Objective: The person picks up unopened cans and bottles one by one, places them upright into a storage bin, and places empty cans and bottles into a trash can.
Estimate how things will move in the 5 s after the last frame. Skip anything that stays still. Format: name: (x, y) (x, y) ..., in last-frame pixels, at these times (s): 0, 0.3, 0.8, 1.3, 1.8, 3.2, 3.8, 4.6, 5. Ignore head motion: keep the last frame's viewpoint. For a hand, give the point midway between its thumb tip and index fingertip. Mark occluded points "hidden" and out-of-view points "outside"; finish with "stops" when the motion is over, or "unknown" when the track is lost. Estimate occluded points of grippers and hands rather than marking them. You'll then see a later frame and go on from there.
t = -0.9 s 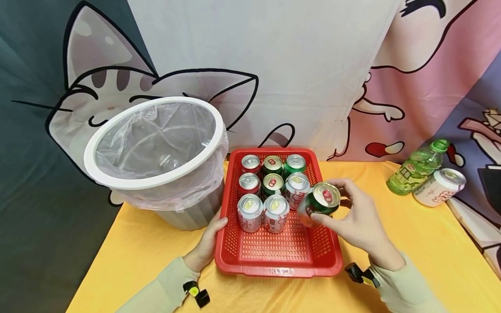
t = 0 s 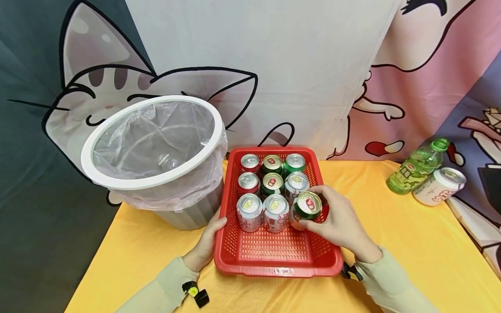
right hand: (305, 208) (304, 208) (301, 209) (300, 210) (300, 208) (303, 208) (306, 208) (387, 190) (447, 186)

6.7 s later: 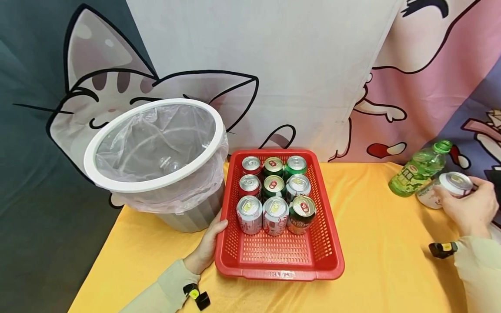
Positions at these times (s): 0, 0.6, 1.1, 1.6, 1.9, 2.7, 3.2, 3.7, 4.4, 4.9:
white and silver soda can: (444, 190) (455, 205) (385, 215) (313, 235) (278, 235) (249, 241) (244, 244) (244, 242) stops
right hand: (462, 186) (468, 193) (392, 210) (309, 234) (271, 234) (243, 240) (239, 245) (240, 243) (240, 239) (242, 239)

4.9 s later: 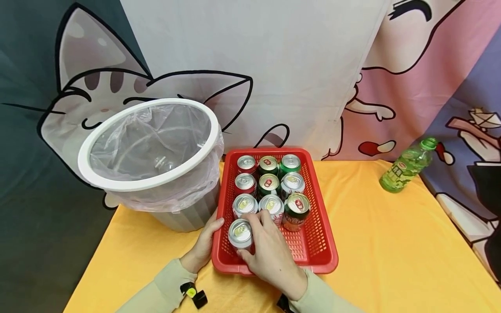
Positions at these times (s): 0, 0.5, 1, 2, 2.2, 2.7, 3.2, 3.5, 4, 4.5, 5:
green plastic tea bottle: (407, 166) (407, 166) (407, 166) (407, 166) (407, 166) (407, 166) (407, 166) (407, 166) (409, 166) (406, 159) (383, 117)
left hand: (225, 209) (225, 209) (226, 208) (202, 223) (177, 220) (87, 195) (55, 158) (67, 152) (92, 155) stops
right hand: (238, 236) (241, 236) (247, 238) (330, 205) (360, 188) (424, 160) (438, 151) (427, 152) (422, 157) (415, 151) (389, 109)

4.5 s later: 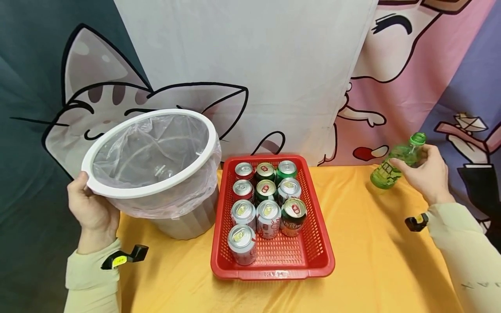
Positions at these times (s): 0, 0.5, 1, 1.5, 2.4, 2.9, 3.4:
green plastic tea bottle: (397, 162) (370, 122) (308, 78) (234, 75) (172, 131) (169, 145) hidden
right hand: (406, 154) (377, 115) (315, 71) (245, 65) (176, 121) (167, 136) unknown

